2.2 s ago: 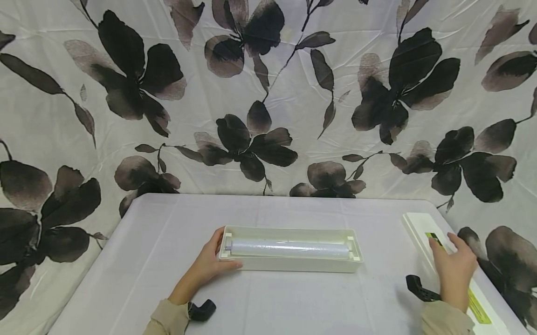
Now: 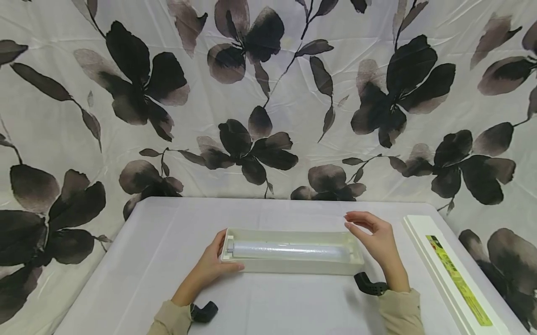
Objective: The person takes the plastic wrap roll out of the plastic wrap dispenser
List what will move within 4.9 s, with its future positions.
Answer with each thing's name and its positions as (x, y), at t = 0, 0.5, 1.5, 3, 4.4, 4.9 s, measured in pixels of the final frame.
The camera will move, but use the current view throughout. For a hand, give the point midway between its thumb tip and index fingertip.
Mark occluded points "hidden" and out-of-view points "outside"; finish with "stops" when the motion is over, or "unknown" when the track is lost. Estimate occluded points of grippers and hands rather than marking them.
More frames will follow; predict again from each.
clear plastic wrap roll: (290, 251) (290, 251) (290, 251) (290, 250) (291, 244) (293, 239)
right hand: (339, 218) (322, 230) (305, 250) (307, 246) (312, 242) (317, 239)

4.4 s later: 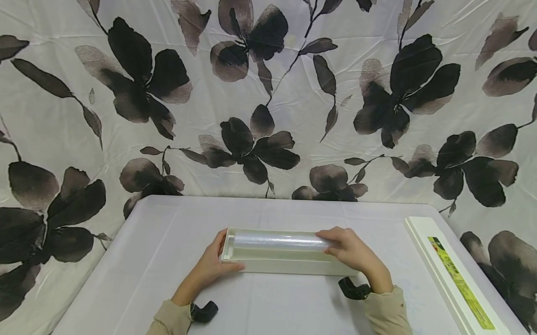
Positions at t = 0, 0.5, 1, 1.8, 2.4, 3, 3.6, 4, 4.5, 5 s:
clear plastic wrap roll: (291, 243) (294, 238) (308, 230) (334, 220) (356, 220) (372, 227) (388, 235) (396, 242) (404, 249) (403, 245)
right hand: (312, 242) (317, 238) (330, 234) (354, 229) (371, 232) (383, 240) (399, 249) (407, 257) (416, 263) (412, 257)

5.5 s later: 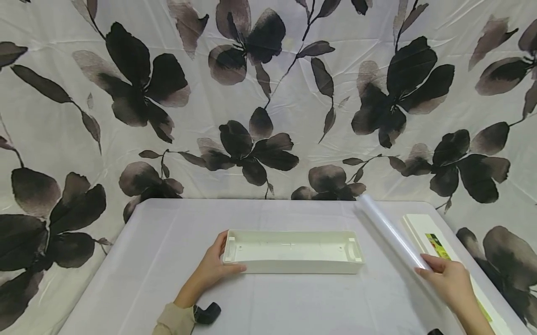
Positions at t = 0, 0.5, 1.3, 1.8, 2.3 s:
clear plastic wrap roll: (398, 242) (401, 261) (409, 272) (407, 272) hidden
right hand: (408, 259) (408, 276) (416, 296) (409, 300) unknown

